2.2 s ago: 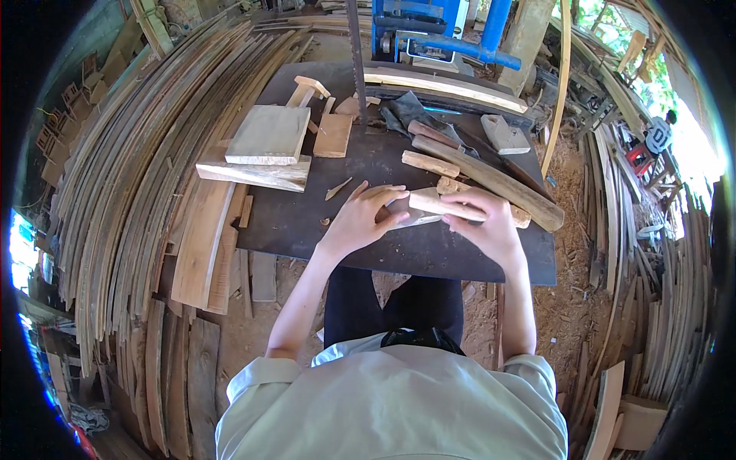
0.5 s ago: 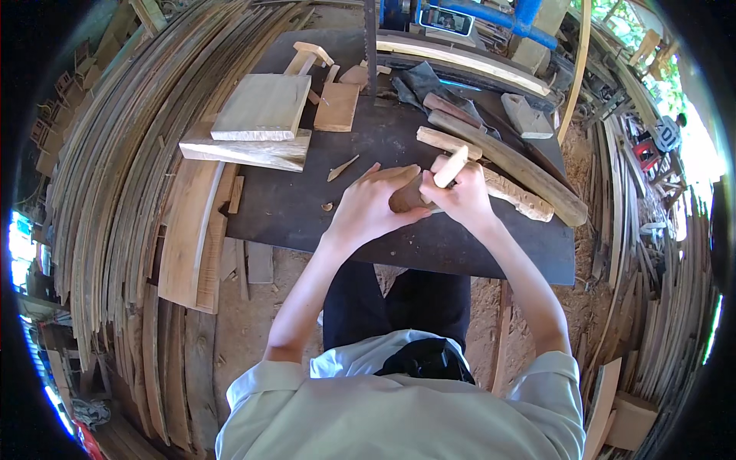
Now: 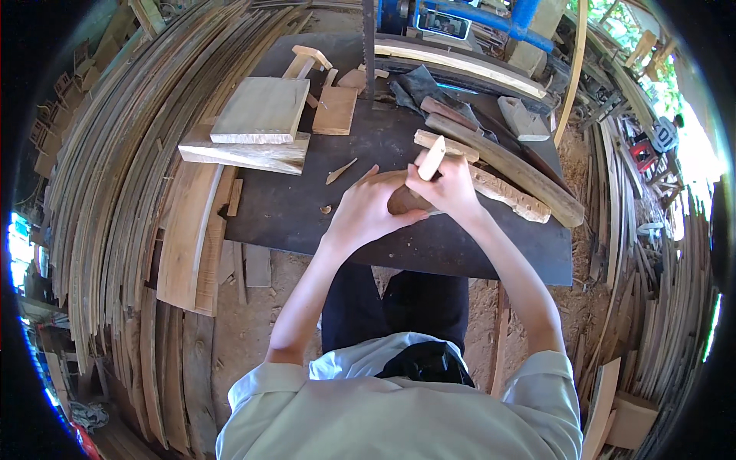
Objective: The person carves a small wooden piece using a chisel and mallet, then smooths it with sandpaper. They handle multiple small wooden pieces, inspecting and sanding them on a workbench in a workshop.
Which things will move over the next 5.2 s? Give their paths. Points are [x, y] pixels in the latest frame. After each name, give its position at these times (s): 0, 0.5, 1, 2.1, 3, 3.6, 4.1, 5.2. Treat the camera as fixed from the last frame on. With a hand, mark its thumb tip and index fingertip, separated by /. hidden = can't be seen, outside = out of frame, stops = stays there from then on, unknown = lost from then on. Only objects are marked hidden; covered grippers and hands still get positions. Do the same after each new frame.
small pointed wooden stick: [431, 160] [427, 161] [516, 196] [411, 173] [376, 196] [375, 198] [394, 210] [405, 211]
wood-handled chisel: [458, 117] [458, 117] [458, 117] [458, 117] [465, 113] [553, 79] [560, 184] [530, 185]
angled wooden block: [414, 207] [411, 208] [422, 195] [349, 158] stops
brown sandpaper piece: [404, 199] [400, 200] [412, 192] [353, 139] stops
left hand: [422, 218]/[413, 180] [420, 218]/[407, 182] [413, 212]/[400, 171] [408, 151]/[413, 143] [364, 186]/[363, 180] [370, 193]/[361, 184] [385, 213]/[387, 204] [419, 225]/[422, 204]
right hand: [408, 173]/[423, 176] [404, 170]/[418, 174] [493, 181]/[490, 190] [426, 185]/[422, 176] [431, 101]/[446, 104] [591, 50]/[569, 41] [596, 122]/[587, 135] [549, 118]/[544, 127]

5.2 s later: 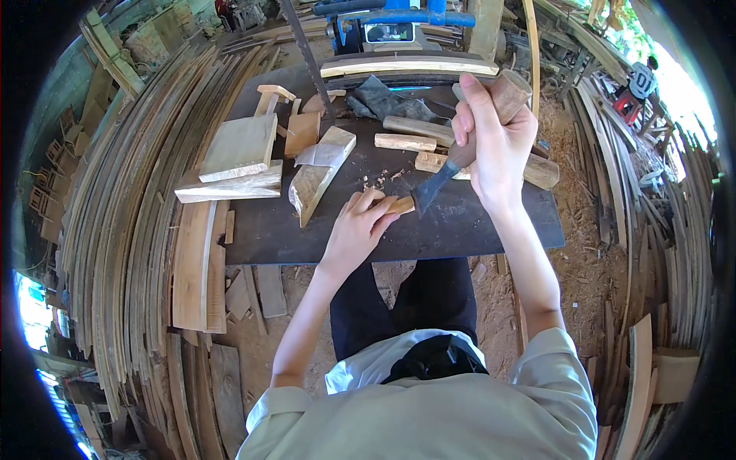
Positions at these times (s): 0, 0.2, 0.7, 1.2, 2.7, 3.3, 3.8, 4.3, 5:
wood-handled chisel: [469, 149] [469, 147] [467, 139] [437, 145] [443, 158] [445, 159] [448, 160] [499, 176] [435, 199]
left hand: [396, 219]/[395, 200] [397, 220]/[394, 202] [395, 217]/[390, 203] [394, 218]/[389, 205] [396, 222]/[392, 212] [397, 223]/[393, 213] [400, 223]/[397, 211] [373, 210]/[377, 197] [375, 215]/[383, 203]
right hand: [465, 82]/[464, 92] [474, 73]/[477, 104] [466, 75]/[471, 81] [433, 82]/[436, 104] [442, 94]/[443, 106] [442, 96]/[446, 122] [443, 100]/[453, 134] [454, 159]/[459, 150] [424, 201]/[429, 190]

